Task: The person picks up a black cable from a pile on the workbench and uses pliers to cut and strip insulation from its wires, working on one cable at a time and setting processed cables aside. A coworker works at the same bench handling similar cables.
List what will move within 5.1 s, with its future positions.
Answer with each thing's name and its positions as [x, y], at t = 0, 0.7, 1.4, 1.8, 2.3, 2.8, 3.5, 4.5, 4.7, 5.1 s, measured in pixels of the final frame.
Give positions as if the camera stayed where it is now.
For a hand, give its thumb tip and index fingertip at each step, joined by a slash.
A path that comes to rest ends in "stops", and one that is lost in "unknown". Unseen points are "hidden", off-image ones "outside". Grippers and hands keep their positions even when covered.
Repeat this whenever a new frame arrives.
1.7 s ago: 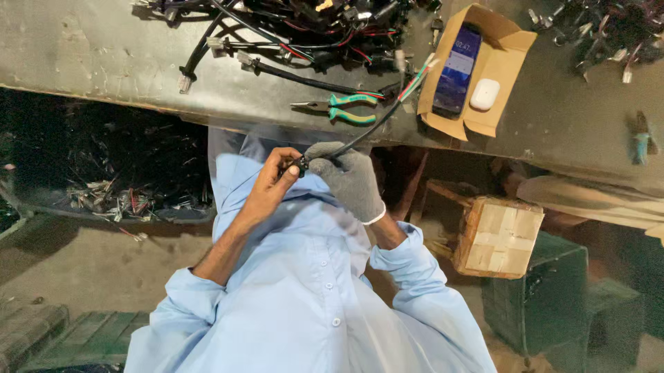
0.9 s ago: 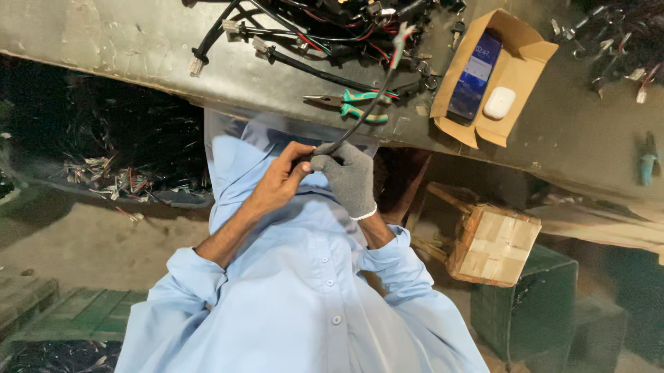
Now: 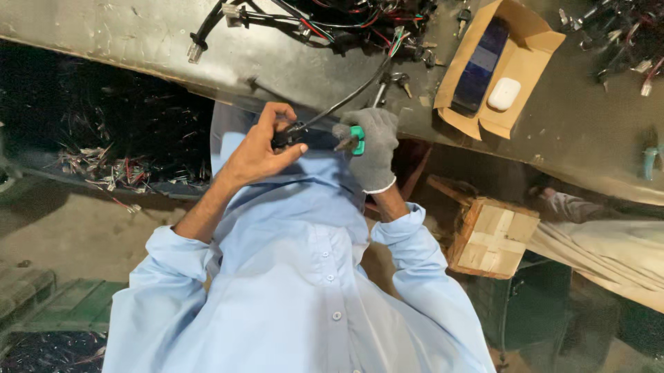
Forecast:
green-handled needle-nose pliers: [355, 140] [341, 84] [343, 145] [326, 150] [320, 155] [318, 156] [321, 150] [343, 105] [348, 95] [348, 93]
black cable with switch and colored wires: [347, 100] [336, 48] [363, 113] [365, 126] [343, 104] [348, 104] [359, 119] hidden hidden hidden
black cable with switch and colored wires: [301, 79] [301, 79] [301, 79] [301, 79] [301, 79] [301, 79] [301, 79] [301, 79] [314, 72] [326, 135]
left hand: [306, 146]/[294, 112] [301, 84]/[277, 57] [314, 155]/[304, 129] [312, 157]/[309, 142] [305, 145]/[294, 123] [303, 144]/[295, 119] [304, 135]/[307, 130] [245, 91]/[230, 66] [287, 63]/[284, 52] [312, 140]/[311, 125]
right hand: [332, 123]/[344, 112] [341, 79]/[347, 63] [326, 129]/[320, 133] [312, 149]/[314, 133] [311, 167]/[319, 155] [306, 160]/[319, 157] [305, 151]/[313, 139] [321, 113]/[342, 86] [331, 102]/[354, 84] [343, 139]/[348, 130]

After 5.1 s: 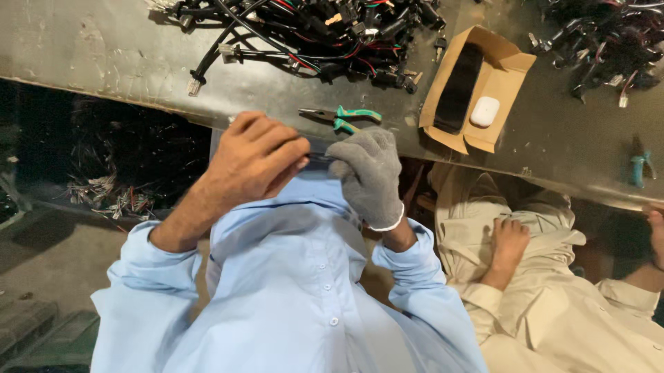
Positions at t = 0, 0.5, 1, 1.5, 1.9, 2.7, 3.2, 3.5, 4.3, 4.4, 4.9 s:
green-handled needle-nose pliers: [339, 118] [339, 118] [339, 118] [339, 118] [339, 118] [334, 118] [312, 174] [312, 171] [313, 173] [313, 178] [310, 179]
black cable with switch and colored wires: [316, 156] [298, 157] [333, 118] [389, 145] [385, 146] [333, 109] [338, 124] [337, 126] stops
left hand: [303, 161]/[301, 148] [278, 141]/[261, 132] [288, 174]/[277, 126] [307, 174]/[309, 164] [312, 176]/[315, 162] [281, 146]/[284, 136] [299, 176]/[290, 160] [295, 175]/[294, 166] [299, 169]/[291, 155] [302, 167]/[288, 152] [300, 169]/[290, 146]
right hand: [331, 159]/[336, 150] [322, 169]/[320, 159] [316, 156]/[311, 161] [309, 173]/[314, 157] [313, 173]/[317, 164] [320, 156]/[342, 120] [295, 175]/[301, 159] [300, 172]/[297, 150] [303, 181]/[307, 167] [304, 188]/[311, 177] [296, 182]/[309, 179]

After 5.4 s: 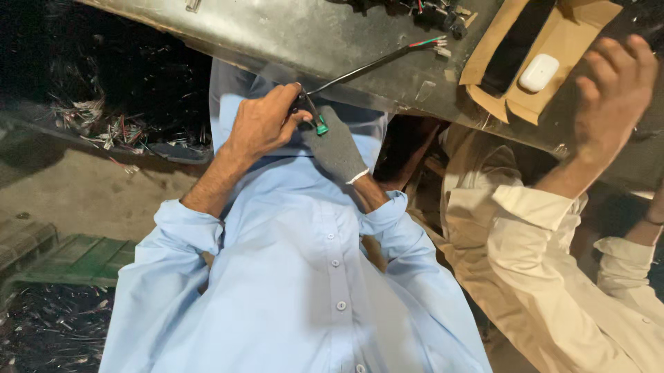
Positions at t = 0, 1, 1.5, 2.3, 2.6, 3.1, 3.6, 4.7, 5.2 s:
green-handled needle-nose pliers: [319, 121] [348, 86] [364, 54] [364, 55] [364, 55] [364, 55] [364, 55] [364, 55] [339, 122]
black cable with switch and colored wires: [359, 70] [132, 49] hidden hidden hidden hidden hidden hidden hidden
black cable with switch and colored wires: hidden hidden hidden [308, 76] [319, 128] [295, 118] [387, 88] [383, 74] [376, 82]
left hand: [312, 113]/[300, 88] [230, 79]/[187, 59] outside [342, 92]/[355, 81] [291, 110]/[271, 88] [236, 86]/[210, 68] [325, 127]/[323, 114] [321, 105]/[324, 87] [313, 129]/[306, 104]
right hand: [300, 123]/[311, 113] [330, 93]/[343, 69] [345, 64]/[372, 34] [348, 111]/[366, 89] [339, 142]/[337, 128] [324, 139]/[324, 127] [327, 126]/[328, 113] [333, 104]/[341, 88] [321, 130]/[324, 118]

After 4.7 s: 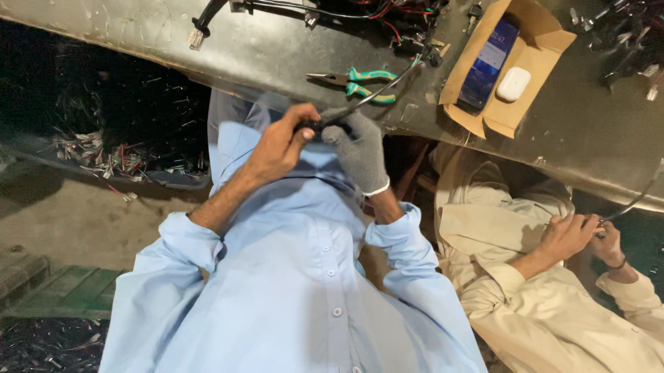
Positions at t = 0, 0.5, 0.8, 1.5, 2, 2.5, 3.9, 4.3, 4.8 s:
green-handled needle-nose pliers: [350, 81] [330, 144] [320, 146] [317, 151] [313, 143] [322, 144] [347, 78] stops
black cable with switch and colored wires: [368, 98] [363, 106] [361, 115] [351, 102] [351, 103] [355, 114] hidden hidden hidden
black cable with switch and colored wires: hidden hidden hidden hidden hidden hidden outside [288, 91] [312, 133]
left hand: [312, 128]/[315, 111] [306, 150]/[299, 128] [302, 153]/[300, 139] [307, 138]/[299, 116] [305, 134]/[299, 110] [305, 133]/[305, 123] outside [312, 115]/[329, 102] [279, 115]/[258, 102]
right hand: [324, 126]/[331, 112] [314, 151]/[316, 140] [312, 147]/[310, 134] [305, 158]/[318, 155] [300, 152]/[314, 141] [303, 146]/[312, 134] [327, 85]/[350, 61] [300, 153]/[353, 88] [329, 142]/[326, 140]

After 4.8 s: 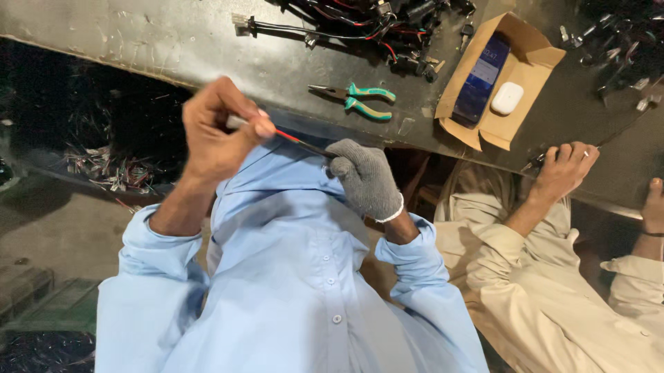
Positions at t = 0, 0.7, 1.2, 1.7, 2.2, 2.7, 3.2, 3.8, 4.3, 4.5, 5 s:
green-handled needle-nose pliers: [350, 96] [350, 96] [350, 96] [350, 96] [346, 124] [320, 163] [322, 158] [315, 161] [312, 163] [308, 158] [316, 161]
black cable with switch and colored wires: [314, 149] [355, 102] [384, 121] [371, 119] [349, 100] [352, 116] [350, 110] [337, 105] [336, 104] [334, 99] [350, 118]
left hand: [282, 134]/[263, 122] [311, 170]/[321, 143] [311, 162]/[315, 145] [315, 162]/[323, 147] [298, 148]/[294, 123] [302, 169]/[300, 155] [298, 162]/[290, 141] [297, 152]/[290, 131] [296, 151]/[289, 129] [292, 146]/[286, 126] [292, 160]/[290, 143]
right hand: [330, 158]/[328, 156] [336, 146]/[327, 146] [308, 170]/[318, 152] [315, 160]/[325, 144] [342, 113]/[353, 106] [310, 165]/[314, 142] [310, 166]/[317, 151] [302, 171]/[313, 155] [298, 170]/[312, 166] [296, 167]/[308, 154] [302, 166]/[310, 149]

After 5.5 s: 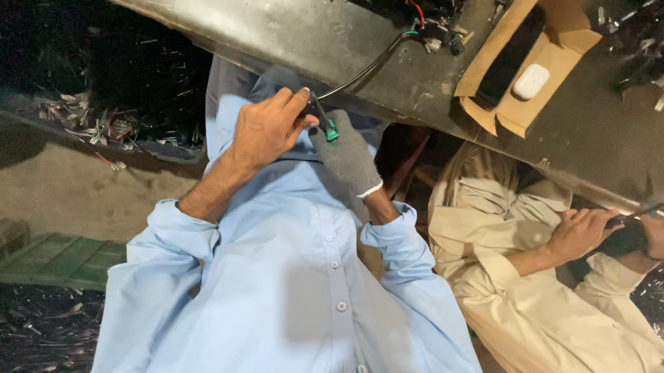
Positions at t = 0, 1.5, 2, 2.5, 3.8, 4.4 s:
green-handled needle-nose pliers: [327, 125] [374, 69] [388, 58] [382, 61] stops
right hand: [313, 135]/[324, 124] [343, 73]/[376, 48] [371, 51]/[411, 26] [414, 71]/[442, 49] [339, 119]/[333, 118] [330, 126]/[340, 114]

